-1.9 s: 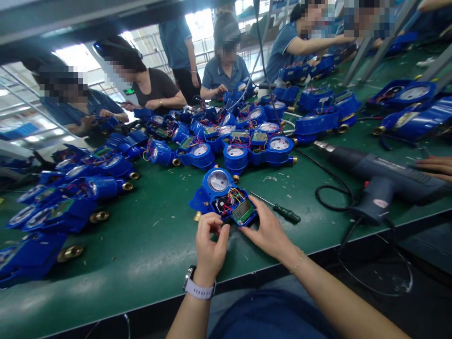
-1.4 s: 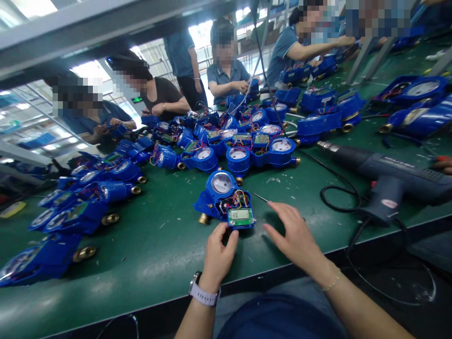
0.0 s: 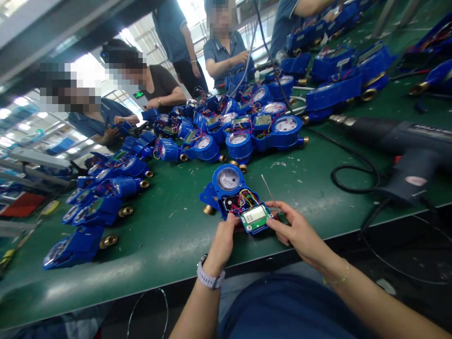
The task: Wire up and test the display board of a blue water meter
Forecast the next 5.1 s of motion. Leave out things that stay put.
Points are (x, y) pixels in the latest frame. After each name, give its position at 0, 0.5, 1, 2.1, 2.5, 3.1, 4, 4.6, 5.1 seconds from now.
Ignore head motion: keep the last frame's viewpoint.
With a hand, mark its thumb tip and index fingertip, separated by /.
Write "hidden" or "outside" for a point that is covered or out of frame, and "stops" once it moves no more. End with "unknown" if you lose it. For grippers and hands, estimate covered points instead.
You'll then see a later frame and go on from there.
blue water meter: (227, 190) (229, 191) (227, 193) (231, 198) (230, 192) (223, 196) (203, 206) (196, 209) (196, 219)
green LCD display board in blue frame: (255, 218) (255, 220) (257, 216) (250, 225) (254, 215) (249, 218) (225, 217) (228, 215) (225, 222)
thin screwdriver with dark green handle: (274, 203) (272, 208) (276, 207) (271, 225) (274, 218) (266, 216) (239, 208) (236, 197) (231, 203)
left hand: (234, 212)/(252, 222) (220, 183)/(214, 171) (225, 189)/(219, 173) (215, 196)/(216, 190) (208, 190)/(203, 179) (226, 165)/(224, 158) (178, 216)/(175, 206) (201, 208)/(192, 190) (203, 246)/(176, 232)
right hand: (264, 218)/(264, 204) (264, 219)/(263, 205) (266, 215)/(265, 202) (260, 227)/(260, 207) (262, 217)/(261, 203) (255, 217)/(255, 206) (233, 213)/(232, 206) (231, 204)/(229, 199) (231, 216)/(225, 206)

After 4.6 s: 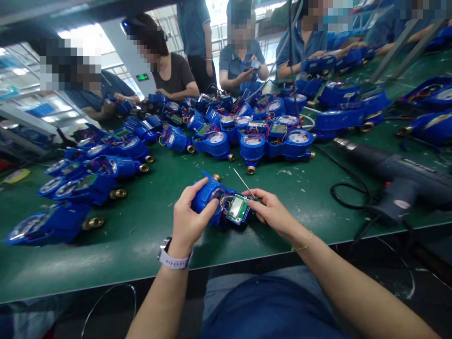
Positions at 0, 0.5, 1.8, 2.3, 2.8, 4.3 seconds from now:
blue water meter: (210, 199) (206, 210) (217, 200) (224, 207) (227, 197) (226, 200)
green LCD display board in blue frame: (239, 210) (237, 216) (240, 216) (248, 224) (261, 219) (250, 229)
thin screwdriver with dark green handle: (251, 193) (248, 198) (253, 201) (264, 207) (277, 206) (261, 246)
left hand: (217, 198)/(208, 180) (210, 237)/(188, 219) (212, 193)/(213, 180) (231, 232)/(222, 187) (230, 218)/(225, 186) (254, 242)/(241, 216)
right hand: (245, 200)/(240, 196) (245, 211)/(237, 201) (249, 217)/(244, 196) (257, 220)/(252, 204) (268, 213)/(262, 203) (283, 262)/(260, 245)

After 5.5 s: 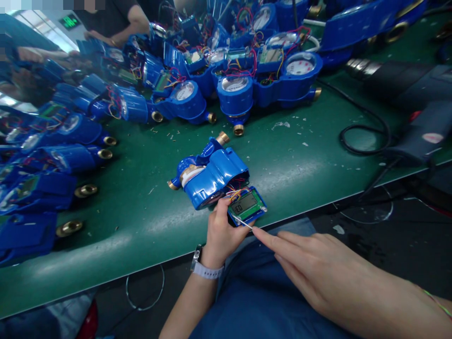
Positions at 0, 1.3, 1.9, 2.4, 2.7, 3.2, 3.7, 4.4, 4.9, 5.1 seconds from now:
green LCD display board in blue frame: (246, 205) (243, 206) (243, 205) (243, 205) (246, 201) (247, 199) (249, 196) (261, 193) stops
thin screwdriver with dark green handle: (253, 229) (247, 230) (251, 244) (253, 245) (260, 240) (281, 228) (272, 203) (279, 193) (276, 190) (276, 189)
left hand: (254, 215)/(237, 197) (253, 212)/(235, 198) (254, 214)/(233, 197) (254, 215)/(233, 195) (238, 221)/(221, 199) (229, 205)/(230, 195) (229, 207)/(231, 194) (242, 212)/(243, 203) (244, 197)/(244, 194) (243, 198)/(247, 188)
right hand: (283, 260)/(252, 231) (264, 254)/(241, 227) (249, 246)/(230, 239) (246, 245)/(232, 226) (252, 241)/(239, 218) (280, 238)/(268, 229) (252, 211)/(262, 197) (268, 209)/(270, 193) (270, 211)/(271, 194) (267, 213)/(271, 193)

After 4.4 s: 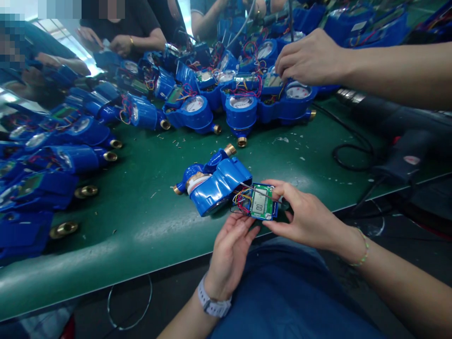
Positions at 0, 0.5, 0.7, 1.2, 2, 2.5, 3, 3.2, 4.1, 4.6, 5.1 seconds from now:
thin screwdriver with dark green handle: (280, 202) (277, 199) (277, 198) (278, 204) (292, 253) (275, 244) (272, 245) (273, 245) (267, 246) (266, 241) (261, 235)
left hand: (245, 219)/(246, 210) (248, 204)/(247, 202) (247, 205)/(251, 196) (249, 180)/(262, 181) (248, 179)/(270, 192) (247, 181)/(270, 190) (248, 181)/(268, 196) (248, 181)/(266, 197) (250, 178)/(262, 193) (249, 177)/(261, 191) (245, 177)/(260, 189)
right hand: (269, 217)/(272, 202) (270, 219)/(273, 202) (269, 220)/(273, 201) (264, 225)/(271, 203) (298, 268)/(277, 242) (305, 275)/(273, 246) (293, 268)/(273, 245) (288, 258)/(268, 241) (272, 249)/(253, 246) (273, 249)/(253, 238) (284, 249)/(256, 237)

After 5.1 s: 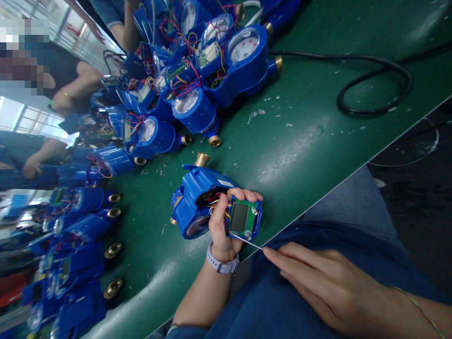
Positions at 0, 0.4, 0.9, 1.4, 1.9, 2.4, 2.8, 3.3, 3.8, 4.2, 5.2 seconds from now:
green LCD display board in blue frame: (244, 218) (244, 219) (245, 217) (246, 216) (249, 221) (250, 223) (251, 221) (251, 222) (250, 221) (251, 221) (254, 219)
thin screwdriver with dark green handle: (266, 250) (266, 253) (289, 257) (281, 248) (293, 256) (278, 256) (282, 253) (267, 244) (266, 243) (261, 244) (267, 241)
left hand: (225, 189)/(243, 199) (226, 189)/(243, 199) (223, 189)/(242, 198) (226, 187)/(246, 196) (232, 192)/(248, 201) (233, 192)/(248, 204) (238, 189)/(250, 201) (236, 191)/(253, 202) (232, 194)/(248, 204) (236, 195)/(250, 205) (241, 203)/(252, 207)
right hand: (296, 262)/(262, 253) (287, 262)/(257, 256) (278, 262)/(259, 246) (292, 256)/(262, 242) (285, 262)/(265, 254) (277, 261)/(251, 247) (283, 258)/(255, 243) (303, 254)/(260, 253) (308, 255)/(263, 249) (312, 264)/(260, 247) (308, 251)/(265, 249)

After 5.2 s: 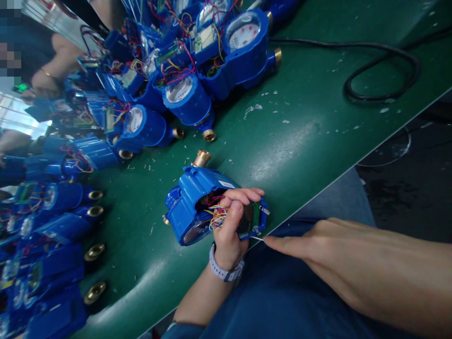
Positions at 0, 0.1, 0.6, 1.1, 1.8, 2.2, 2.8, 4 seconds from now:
green LCD display board in blue frame: (252, 218) (253, 218) (253, 217) (249, 216) (248, 220) (250, 218) (250, 215) (250, 207)
thin screwdriver with dark green handle: (263, 239) (263, 240) (262, 240) (270, 237) (276, 252) (276, 248) (277, 247) (308, 145)
left hand: (238, 201)/(249, 205) (238, 201)/(249, 204) (239, 195)/(248, 200) (233, 210)/(245, 184) (229, 208)/(247, 195) (235, 203)/(242, 190) (236, 205)/(238, 194) (233, 186)/(237, 180)
right hand: (304, 249)/(261, 247) (309, 253)/(261, 247) (330, 265)/(269, 243) (326, 276)/(273, 242) (345, 298)/(279, 264) (347, 284)/(283, 253) (343, 287)/(281, 254) (326, 167)/(300, 148)

